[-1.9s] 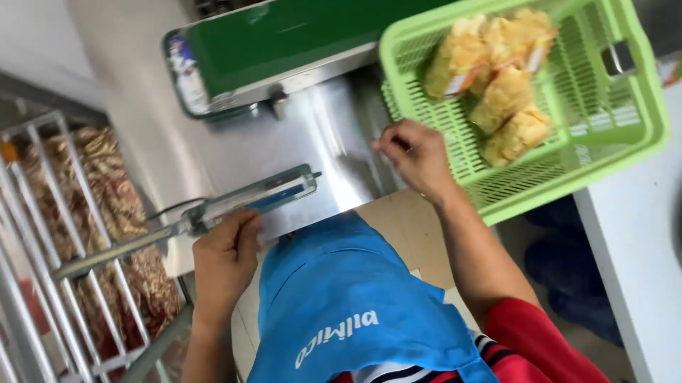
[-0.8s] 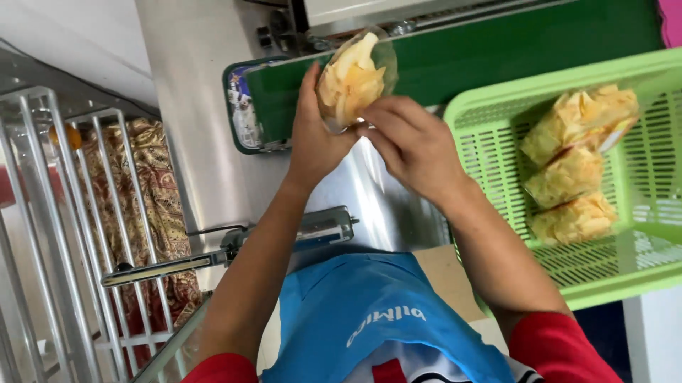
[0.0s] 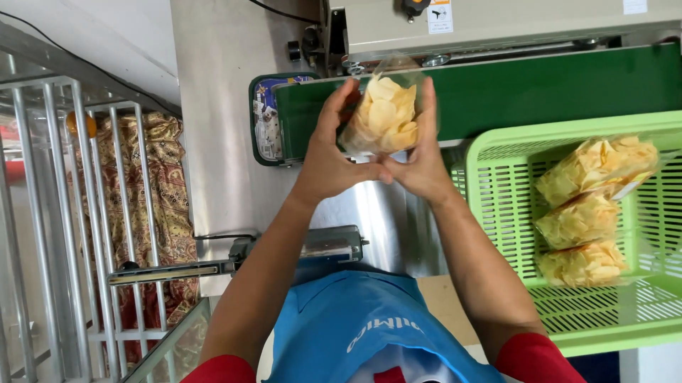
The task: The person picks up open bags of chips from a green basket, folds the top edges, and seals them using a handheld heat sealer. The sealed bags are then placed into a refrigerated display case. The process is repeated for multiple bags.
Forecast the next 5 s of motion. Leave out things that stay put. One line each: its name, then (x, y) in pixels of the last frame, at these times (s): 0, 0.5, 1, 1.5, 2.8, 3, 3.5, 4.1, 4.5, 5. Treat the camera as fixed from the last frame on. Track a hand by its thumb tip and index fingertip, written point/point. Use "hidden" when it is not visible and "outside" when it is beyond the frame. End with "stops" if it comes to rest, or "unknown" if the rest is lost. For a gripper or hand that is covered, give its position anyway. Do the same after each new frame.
clear bag of chips with orange label: (384, 113) (372, 113) (366, 111) (364, 116) (361, 117) (362, 113) stops
left hand: (392, 186)/(344, 81) (389, 163)/(346, 65) (381, 162)/(338, 76) (382, 161)/(328, 73) (375, 163)/(313, 75) (388, 171)/(321, 82) (378, 169)/(329, 81) (374, 154)/(329, 72) (363, 158)/(320, 93) (374, 159)/(319, 102)
right hand: (375, 156)/(437, 79) (373, 159)/(402, 90) (358, 159)/(404, 87) (359, 157)/(400, 88) (354, 159)/(389, 96) (343, 164)/(374, 97) (355, 158)/(412, 86) (368, 153)/(392, 90) (395, 120)/(391, 96) (394, 128)/(389, 94)

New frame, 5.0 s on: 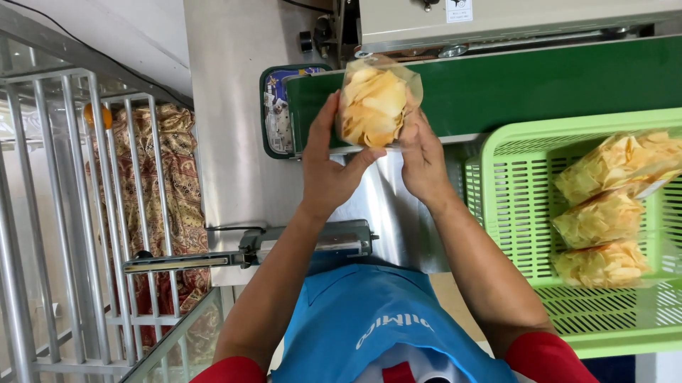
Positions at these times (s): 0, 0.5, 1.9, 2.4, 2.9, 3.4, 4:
clear bag of chips with orange label: (377, 104) (367, 108) (353, 118) (354, 122) (363, 137) (362, 136) (366, 140)
left hand: (386, 155)/(332, 96) (379, 156)/(327, 99) (348, 142)/(342, 132) (353, 150)/(349, 142) (366, 152)/(356, 154) (358, 149)/(349, 143) (365, 148)/(359, 138)
right hand: (407, 124)/(403, 88) (399, 130)/(394, 99) (372, 137)/(370, 132) (367, 152)/(368, 144) (369, 157)/(378, 149) (371, 159)/(384, 145) (381, 132)/(383, 120)

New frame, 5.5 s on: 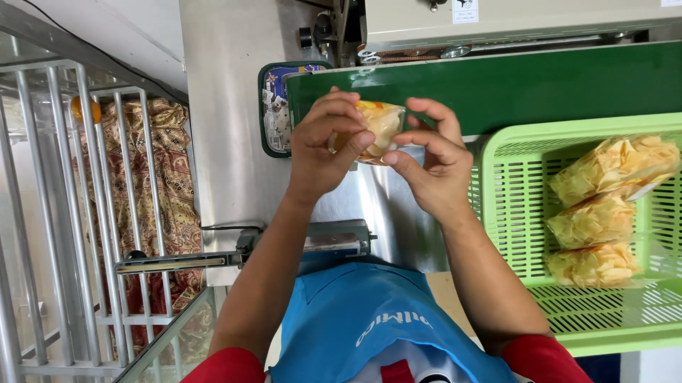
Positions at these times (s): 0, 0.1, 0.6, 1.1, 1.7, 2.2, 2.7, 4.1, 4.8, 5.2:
left hand: (376, 138)/(366, 129) (369, 140)/(360, 132) (370, 144)/(358, 134) (366, 135)/(360, 126) (358, 141)/(351, 134) (357, 126)/(349, 122) (374, 151)/(361, 137) (357, 153)/(359, 154) (383, 145)/(376, 139) (370, 124)/(369, 127)
right hand: (384, 153)/(395, 138) (386, 158)/(401, 138) (381, 144)/(386, 133) (384, 98)/(383, 93) (386, 110)/(382, 97) (385, 127)/(397, 127) (384, 127)/(386, 121) (378, 147)/(387, 136) (384, 144)/(389, 132) (377, 126)/(382, 123)

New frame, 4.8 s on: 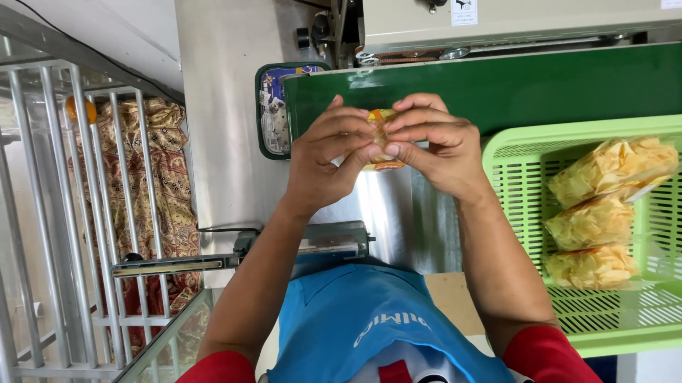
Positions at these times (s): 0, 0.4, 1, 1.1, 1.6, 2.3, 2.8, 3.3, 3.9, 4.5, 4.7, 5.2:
clear bag of chips with orange label: (382, 138) (373, 133) (376, 140) (373, 142) (375, 136) (372, 131) (374, 140) (381, 151) (367, 217) (317, 210) (316, 201) (314, 214)
left hand: (382, 150)/(375, 144) (369, 128)/(368, 131) (382, 143)/(376, 111) (378, 138)/(373, 116) (373, 132)/(372, 118) (358, 125)/(357, 114) (356, 125)/(361, 109) (359, 130)/(364, 131) (348, 195)/(350, 192) (306, 227)/(304, 231) (309, 233)/(308, 236) (309, 254)/(311, 252)
right hand: (383, 148)/(389, 136) (376, 130)/(381, 128) (379, 141)/(399, 100) (382, 144)/(398, 107) (385, 135)/(390, 115) (397, 113)/(392, 113) (396, 119)/(394, 114) (401, 124)/(399, 119) (386, 201)/(382, 198) (332, 231)/(329, 233) (331, 239)/(327, 239) (330, 263)/(324, 257)

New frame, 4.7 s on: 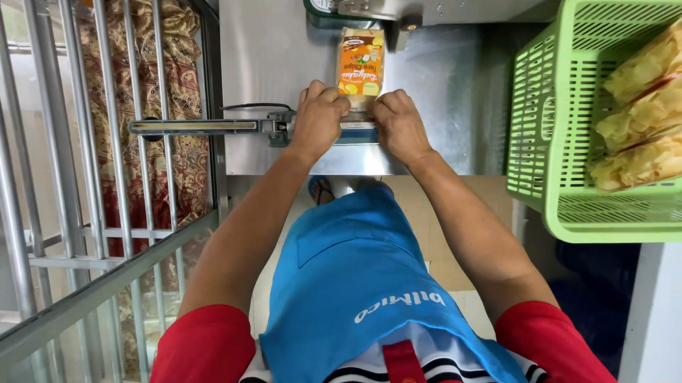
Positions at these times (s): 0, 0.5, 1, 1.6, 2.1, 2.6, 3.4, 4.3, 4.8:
blue-grey heat sealer lever arm: (196, 127) (196, 127) (196, 127) (196, 127) (196, 127) (204, 121) (332, 121) (334, 116) (332, 114)
left hand: (348, 108)/(346, 113) (347, 129)/(349, 130) (349, 134)/(349, 132) (355, 148)/(358, 128) (356, 154)/(361, 127) (354, 160)/(350, 141) (354, 163)/(361, 129) (356, 159)/(361, 127) (355, 157)/(360, 126)
right hand: (374, 110)/(369, 111) (376, 128)/(368, 125) (368, 130)/(363, 126) (372, 132)/(367, 127) (373, 132)/(371, 130) (237, 137)/(218, 103) (388, 91)/(390, 101) (367, 98)/(390, 103) (372, 91)/(390, 102)

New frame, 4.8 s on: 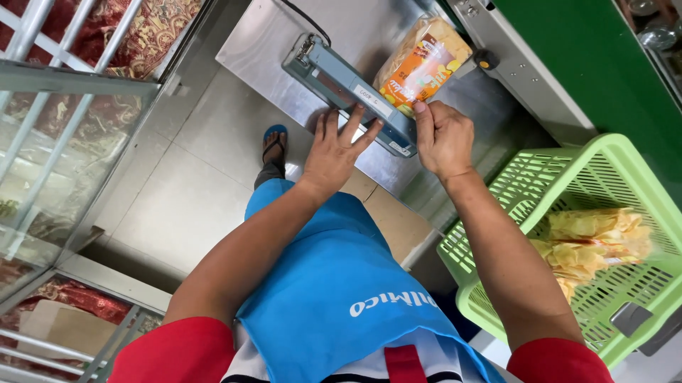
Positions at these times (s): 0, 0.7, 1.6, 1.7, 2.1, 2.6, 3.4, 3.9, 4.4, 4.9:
clear bag of chips with orange label: (423, 66) (422, 66) (404, 71) (425, 61) (420, 73) (419, 72) (421, 71) (409, 58) (405, 56) (432, 27)
blue-grey heat sealer lever arm: (369, 94) (368, 94) (333, 35) outside outside outside stops
left hand: (352, 144)/(379, 123) (350, 145)/(379, 124) (348, 147)/(382, 121) (350, 143)/(378, 121) (349, 148)/(367, 120) (397, 89)/(398, 40) (432, 88)/(429, 44) (417, 72)/(413, 41) (410, 67)/(406, 40) (442, 54)/outside
right hand: (421, 104)/(424, 124) (428, 103)/(428, 127) (372, 34)/outside (283, 38)/outside (253, 60)/(255, 15) (384, 135)/(394, 127) (401, 132)/(400, 123) (411, 130)/(406, 115) (411, 122)/(405, 110) (421, 113)/(431, 103)

